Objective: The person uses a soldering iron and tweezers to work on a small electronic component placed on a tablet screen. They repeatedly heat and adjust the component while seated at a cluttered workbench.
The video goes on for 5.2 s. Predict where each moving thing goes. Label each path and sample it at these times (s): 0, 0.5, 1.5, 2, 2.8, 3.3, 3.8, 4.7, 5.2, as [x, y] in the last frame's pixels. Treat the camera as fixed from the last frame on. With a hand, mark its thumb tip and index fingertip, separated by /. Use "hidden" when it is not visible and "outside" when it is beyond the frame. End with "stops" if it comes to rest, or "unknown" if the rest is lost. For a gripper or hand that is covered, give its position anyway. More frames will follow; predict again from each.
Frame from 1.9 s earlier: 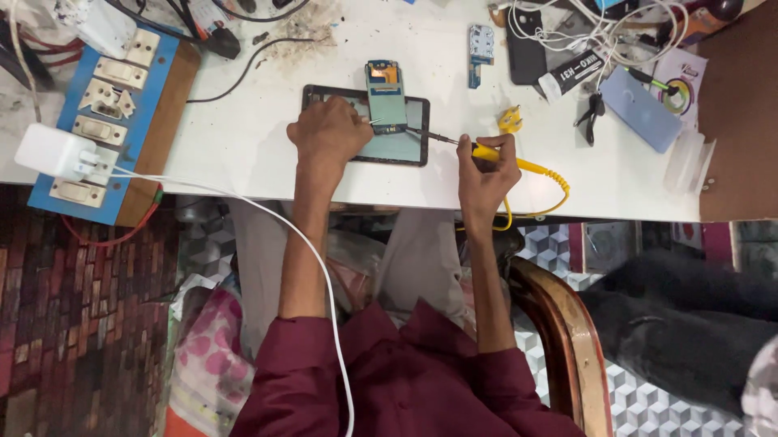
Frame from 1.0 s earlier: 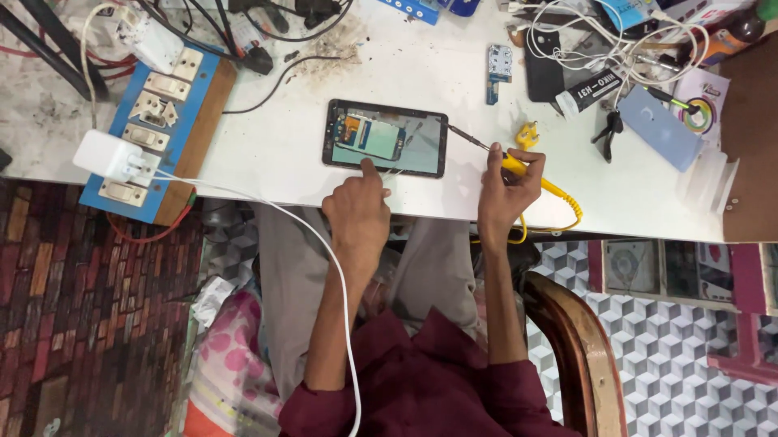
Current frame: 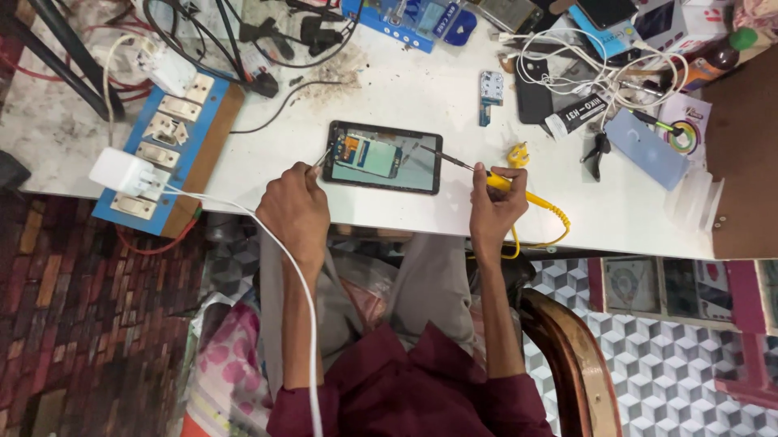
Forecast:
metal tweezers: [320, 161] [326, 156] [350, 167] [359, 166] [368, 166] [365, 156] [371, 155] [368, 151] [363, 162]
small phone circuit board with display: [367, 154] [367, 154] [375, 165] [382, 164] [390, 162] [389, 158] [395, 150] stops
left hand: [311, 170]/[310, 176] [317, 165]/[316, 165] [346, 169]/[341, 180] [355, 167]/[353, 181] [366, 169]/[354, 174] [364, 157]/[355, 167] [380, 154]/[382, 153] [366, 150]/[370, 162] [360, 157]/[363, 172]
right hand: [479, 166]/[492, 175] [469, 170]/[485, 175] [463, 172]/[478, 178] [466, 172]/[481, 178] [471, 172]/[486, 179] [472, 172]/[487, 180] [475, 172]/[489, 181] stops

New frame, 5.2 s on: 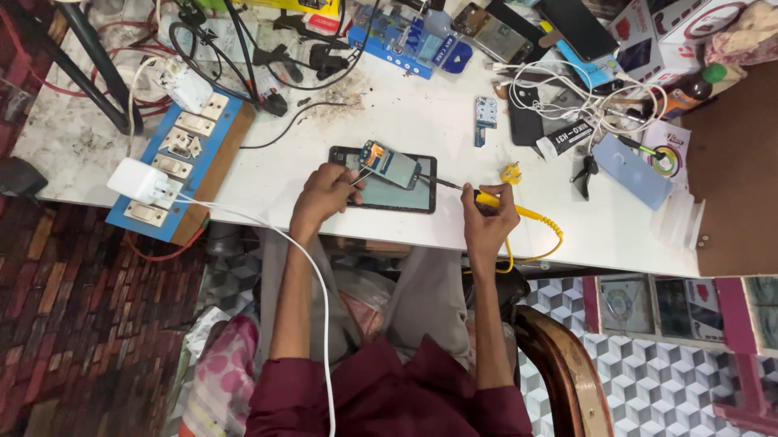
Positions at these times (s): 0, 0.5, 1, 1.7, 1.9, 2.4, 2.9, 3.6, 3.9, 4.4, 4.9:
yellow soldering iron: [481, 198] [483, 200] [483, 195] [489, 179] [480, 182] [469, 186] [479, 187] [481, 204] [476, 208] [477, 212] [482, 215]
metal tweezers: [360, 178] [358, 173] [350, 182] [361, 184] [365, 187] [384, 196] [380, 182] [381, 195] [378, 201] [373, 203] [374, 207]
small phone circuit board with display: [390, 165] [391, 163] [385, 181] [388, 183] [391, 186] [411, 193] [424, 192] [427, 196] [421, 201] [422, 203] [425, 207]
left hand: [357, 174]/[360, 188] [355, 173]/[362, 181] [347, 185]/[352, 189] [372, 189]/[350, 179] [372, 193]/[352, 183] [396, 203]/[378, 198] [396, 187]/[397, 197] [397, 200]/[397, 201] [391, 203]/[391, 209] [392, 207]/[389, 213] [391, 210]/[391, 216]
right hand: [468, 186]/[481, 195] [468, 187]/[480, 196] [468, 184]/[480, 190] [474, 173]/[492, 182] [463, 173]/[480, 183] [450, 185]/[467, 183] [464, 185]/[475, 185] [461, 197]/[475, 200] [454, 205]/[471, 205] [458, 206]/[475, 205] [460, 212]/[479, 213]

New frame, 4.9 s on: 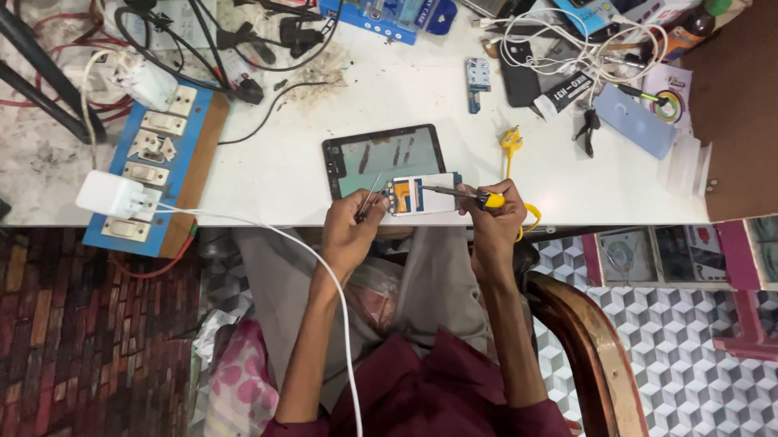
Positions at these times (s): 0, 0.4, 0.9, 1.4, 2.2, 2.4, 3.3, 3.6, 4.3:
yellow soldering iron: [486, 198] [520, 192] [519, 202] [513, 204] [481, 146] [494, 152] [510, 168] [498, 166] [489, 168]
metal tweezers: [368, 199] [365, 189] [389, 208] [381, 214] [363, 175] [362, 169] stops
small phone circuit board with display: [423, 194] [457, 179] [451, 194] [443, 197] [403, 163] [401, 162] stops
left hand: [387, 201]/[387, 207] [371, 198]/[386, 199] [391, 204]/[393, 210] [379, 214]/[388, 210] [360, 182]/[364, 183] [354, 180]/[357, 181] [348, 180]/[345, 179] stops
right hand: [461, 196]/[482, 195] [497, 186]/[515, 189] [495, 198]/[513, 199] [486, 196]/[507, 200] [466, 149]/[482, 141] [487, 148]/[492, 146] [498, 158]/[507, 159] [483, 158]/[495, 159] [473, 162]/[487, 164]

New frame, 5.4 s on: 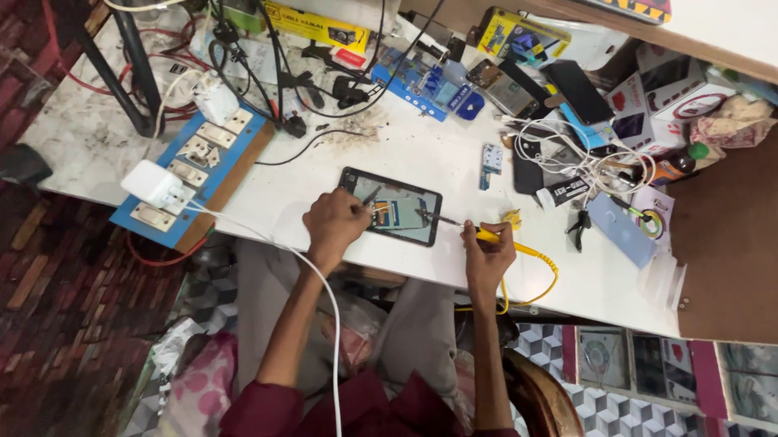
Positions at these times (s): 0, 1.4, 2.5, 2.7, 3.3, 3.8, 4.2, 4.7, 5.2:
yellow soldering iron: [481, 233] [492, 230] [500, 234] [494, 236] [487, 234] [489, 239] [494, 244] [492, 245] [488, 244]
metal tweezers: [371, 210] [384, 207] [386, 228] [386, 230] [377, 218] [380, 215] [378, 224] stops
left hand: [367, 212]/[362, 212] [374, 213]/[366, 219] [377, 228]/[374, 227] [372, 228]/[371, 227] [376, 220]/[374, 221] [374, 222]/[370, 223] [373, 229]/[370, 230] [376, 227]/[373, 229] [379, 226]/[373, 236]
right hand: [468, 224]/[480, 229] [479, 219]/[493, 228] [490, 220]/[504, 229] [481, 224]/[494, 233] [476, 223]/[490, 232] [477, 227]/[490, 235] [484, 232]/[496, 241] [480, 231]/[491, 238] [476, 231]/[490, 243]

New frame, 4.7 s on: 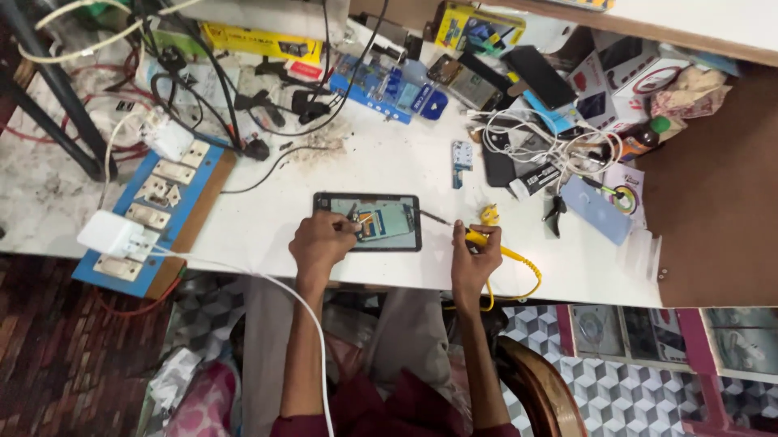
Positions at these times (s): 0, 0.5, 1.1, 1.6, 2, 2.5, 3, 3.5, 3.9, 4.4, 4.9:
right hand: [459, 223]/[470, 229] [455, 223]/[470, 234] [456, 223]/[470, 233] [455, 224]/[468, 231] [456, 224]/[467, 234] [459, 223]/[471, 226] [458, 223]/[466, 231] [460, 224]/[468, 231] [462, 222]/[471, 230] [460, 223]/[470, 230] [475, 220]/[485, 227]

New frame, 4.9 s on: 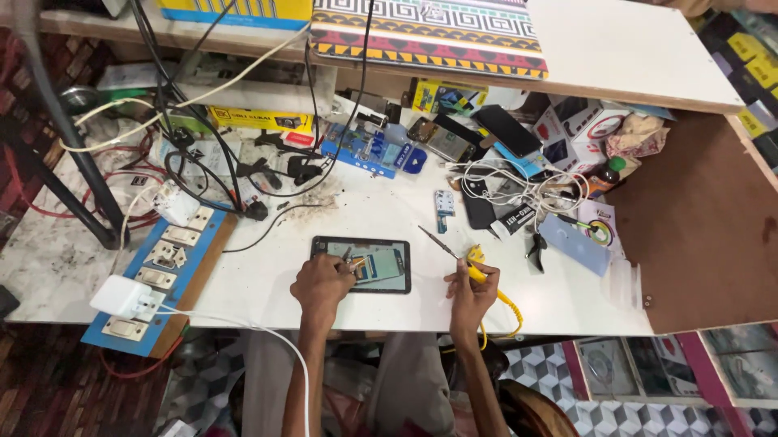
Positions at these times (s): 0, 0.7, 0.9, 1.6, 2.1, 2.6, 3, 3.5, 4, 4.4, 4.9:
yellow soldering iron: [470, 269] [466, 279] [462, 277] stops
right hand: [462, 259]/[472, 266] [455, 269]/[465, 271] [450, 267]/[458, 271] [447, 270]/[456, 275] stops

